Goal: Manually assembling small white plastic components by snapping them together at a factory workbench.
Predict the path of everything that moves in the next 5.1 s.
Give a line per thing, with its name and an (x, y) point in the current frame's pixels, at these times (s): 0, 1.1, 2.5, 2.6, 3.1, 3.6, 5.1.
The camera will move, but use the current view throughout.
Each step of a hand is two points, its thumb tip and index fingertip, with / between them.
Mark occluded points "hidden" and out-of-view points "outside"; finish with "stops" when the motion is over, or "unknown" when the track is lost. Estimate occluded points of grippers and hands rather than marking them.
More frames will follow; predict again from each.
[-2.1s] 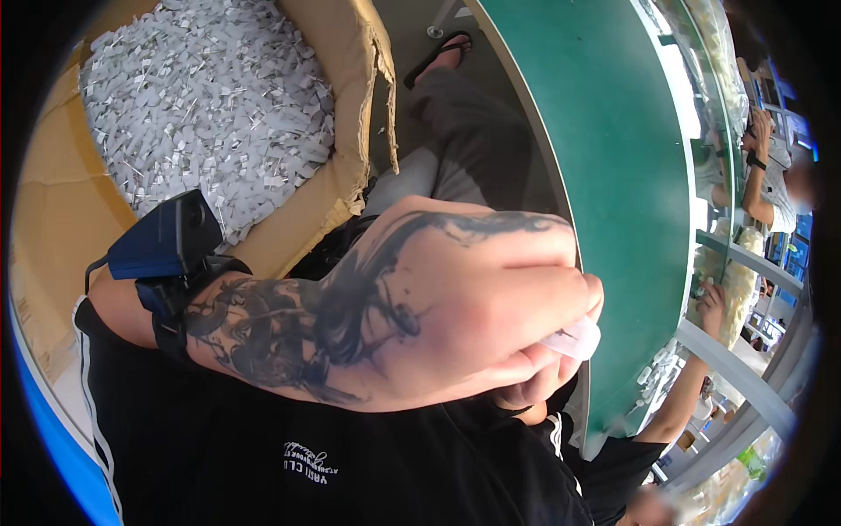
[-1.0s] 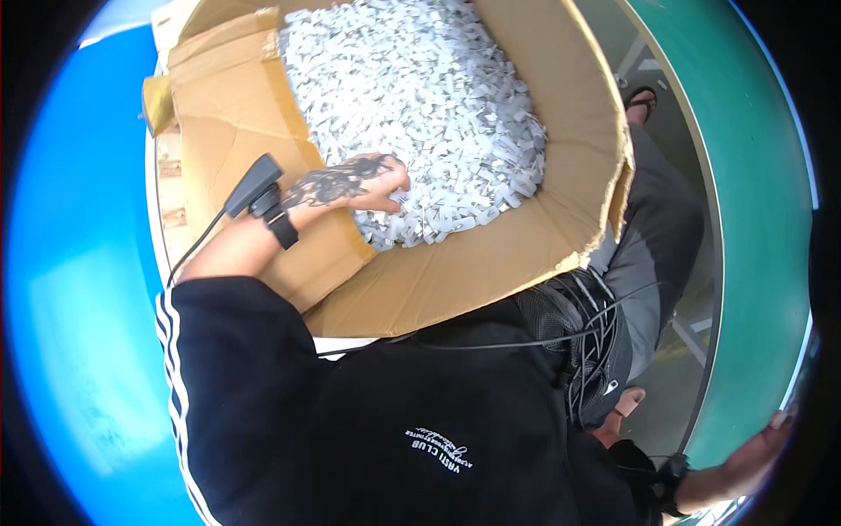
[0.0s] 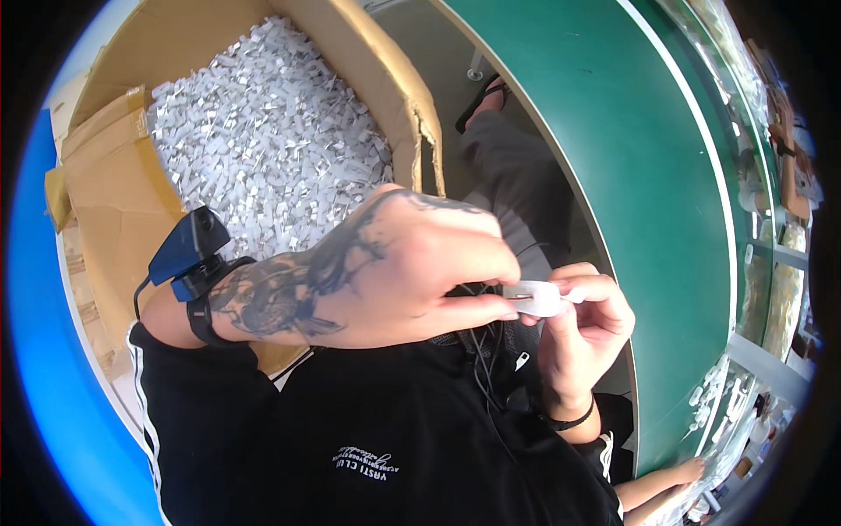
white plastic clip assembly: (535, 299) (578, 297) (596, 332) (600, 334) (754, 218) hidden hidden
left hand: (496, 309)/(508, 278) (530, 315)/(554, 287) (534, 349)/(574, 320) (533, 353)/(574, 321) (78, 434)/(82, 408) (270, 212)/(270, 192) (508, 311)/(521, 285)
right hand: (547, 303)/(555, 293) (571, 313)/(570, 298) (574, 343)/(584, 331) (572, 346)/(584, 332) (755, 222)/(751, 215) unknown

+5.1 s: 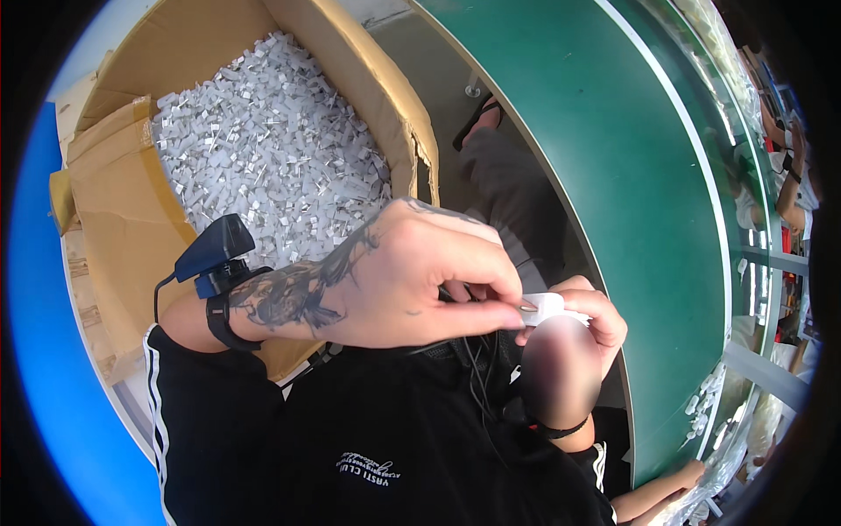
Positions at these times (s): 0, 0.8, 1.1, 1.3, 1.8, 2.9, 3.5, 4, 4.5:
white plastic clip assembly: (545, 310) (546, 322) (556, 323) (554, 323) (570, 339) hidden hidden hidden hidden
left hand: (496, 325)/(508, 300) (501, 325)/(509, 300) (515, 327)/(530, 304) (529, 345)/(545, 298) (542, 351)/(571, 317) (538, 358)/(567, 310) (235, 216)/(233, 209) (257, 266)/(264, 235) (419, 333)/(430, 275)
right hand: (547, 320)/(546, 301) (546, 333)/(548, 308) (545, 331)/(544, 303) (551, 335)/(545, 305) (557, 346)/(563, 331) (561, 349)/(571, 339) (767, 231)/(758, 221) (719, 347)/(727, 314) (457, 359)/(489, 270)

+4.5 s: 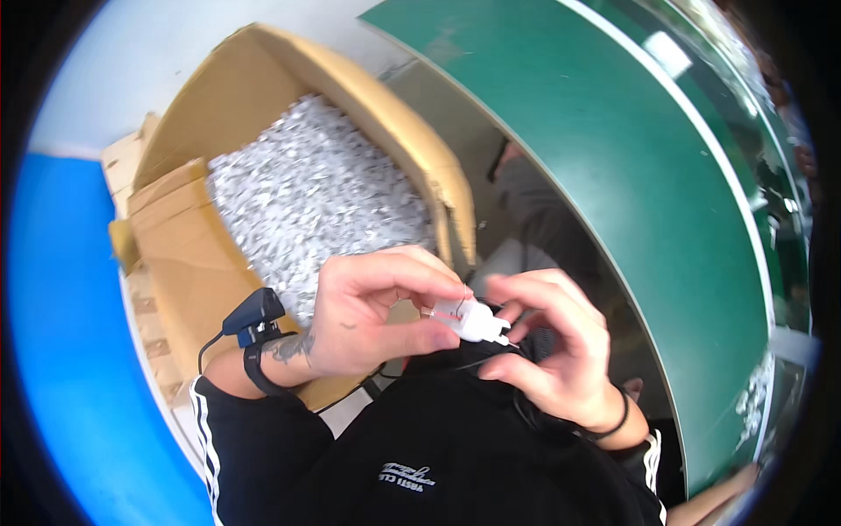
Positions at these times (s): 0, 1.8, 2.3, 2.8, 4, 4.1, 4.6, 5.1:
white plastic clip assembly: (469, 320) (604, 316) hidden hidden hidden hidden hidden hidden
white plastic clip assembly: hidden hidden hidden (303, 284) (558, 330) (559, 329) (562, 328) (565, 334)
left hand: (449, 336)/(455, 290) (511, 299)/(516, 246) (297, 306)/(302, 290) (303, 295)/(303, 278) (515, 349)/(534, 322) (520, 342)/(532, 321) (531, 327)/(526, 308) (522, 351)/(539, 329)
right hand: (487, 361)/(507, 283) (630, 334)/(638, 308) unknown

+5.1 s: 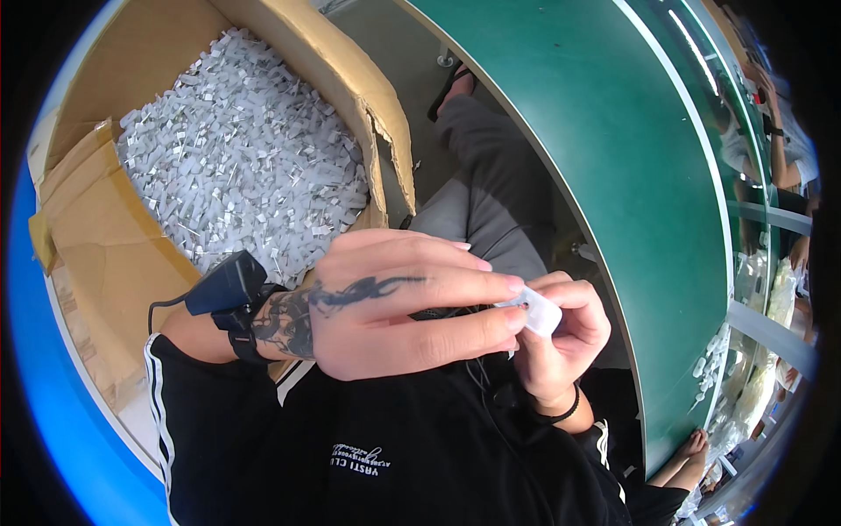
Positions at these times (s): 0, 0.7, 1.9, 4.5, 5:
white plastic clip assembly: (536, 310) (532, 314) (579, 328) hidden hidden
left hand: (485, 333)/(510, 312) (515, 338)/(540, 291) (511, 351)/(548, 316) (227, 202)/(228, 185) (501, 292)/(540, 195)
right hand: (518, 317)/(532, 298) (531, 325)/(534, 305) (545, 344)/(555, 314) unknown

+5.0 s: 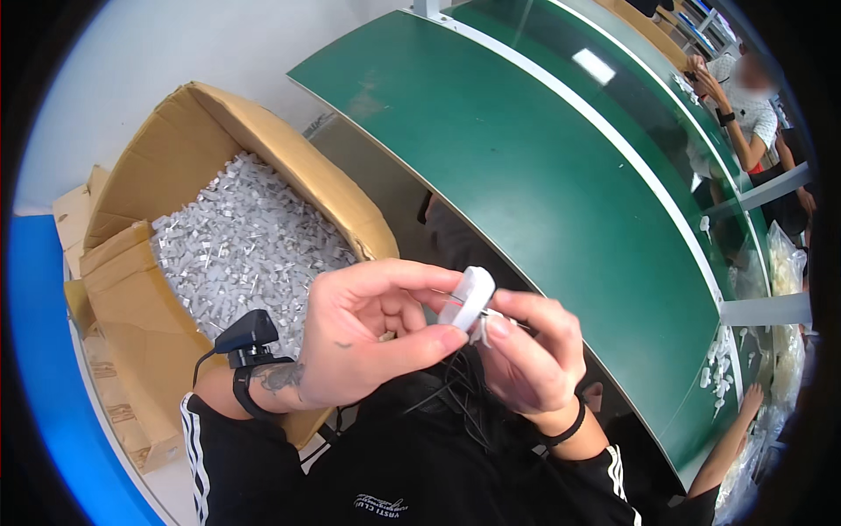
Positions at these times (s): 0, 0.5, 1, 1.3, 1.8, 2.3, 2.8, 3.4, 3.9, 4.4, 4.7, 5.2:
white plastic clip assembly: (469, 301) (519, 349) (516, 361) (521, 368) (521, 363) (504, 359) hidden hidden hidden hidden hidden hidden
white plastic clip assembly: hidden hidden hidden hidden hidden hidden hidden hidden (288, 308) (418, 315) (458, 338) (482, 344)
left hand: (445, 346)/(458, 284) (484, 357)/(499, 326) (500, 377)/(512, 338) (499, 388)/(515, 346) (502, 382)/(518, 341) (490, 376)/(501, 334) (222, 272)/(223, 265) (233, 307)/(231, 303) (289, 312)/(294, 293) (416, 357)/(414, 294) (448, 353)/(454, 312) (448, 361)/(454, 337)
right hand: (466, 335)/(487, 312) (522, 345)/(533, 340) (515, 359)/(518, 348) (517, 368)/(517, 360) (524, 364)/(528, 348) (514, 370)/(523, 345) (714, 200)/(704, 199) (656, 342)/(662, 312) (328, 331)/(324, 295) (429, 325)/(434, 304) (462, 340)/(461, 325) (488, 354)/(488, 337)

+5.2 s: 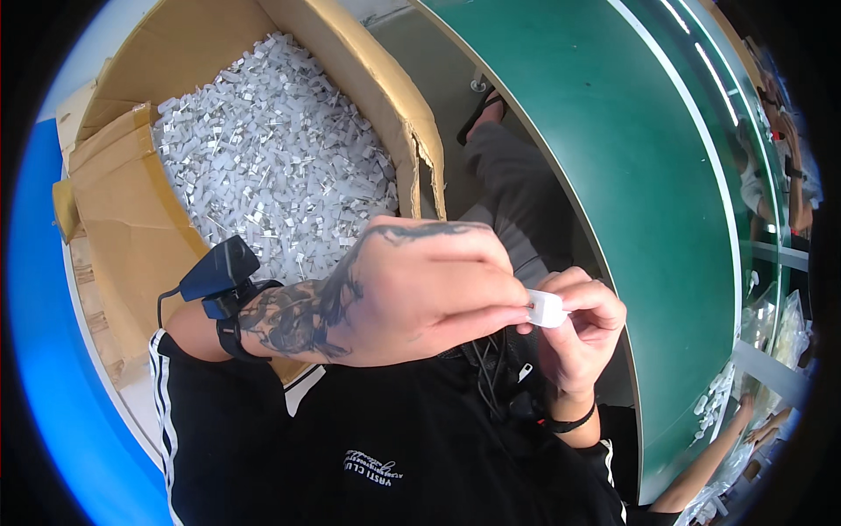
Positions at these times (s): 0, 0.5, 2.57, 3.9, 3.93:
white plastic clip assembly: (545, 309) (560, 320) hidden hidden hidden
left hand: (498, 320)/(518, 294) (538, 343)/(560, 299) (254, 213)/(253, 196) (529, 348)/(563, 301) (534, 347)/(566, 302)

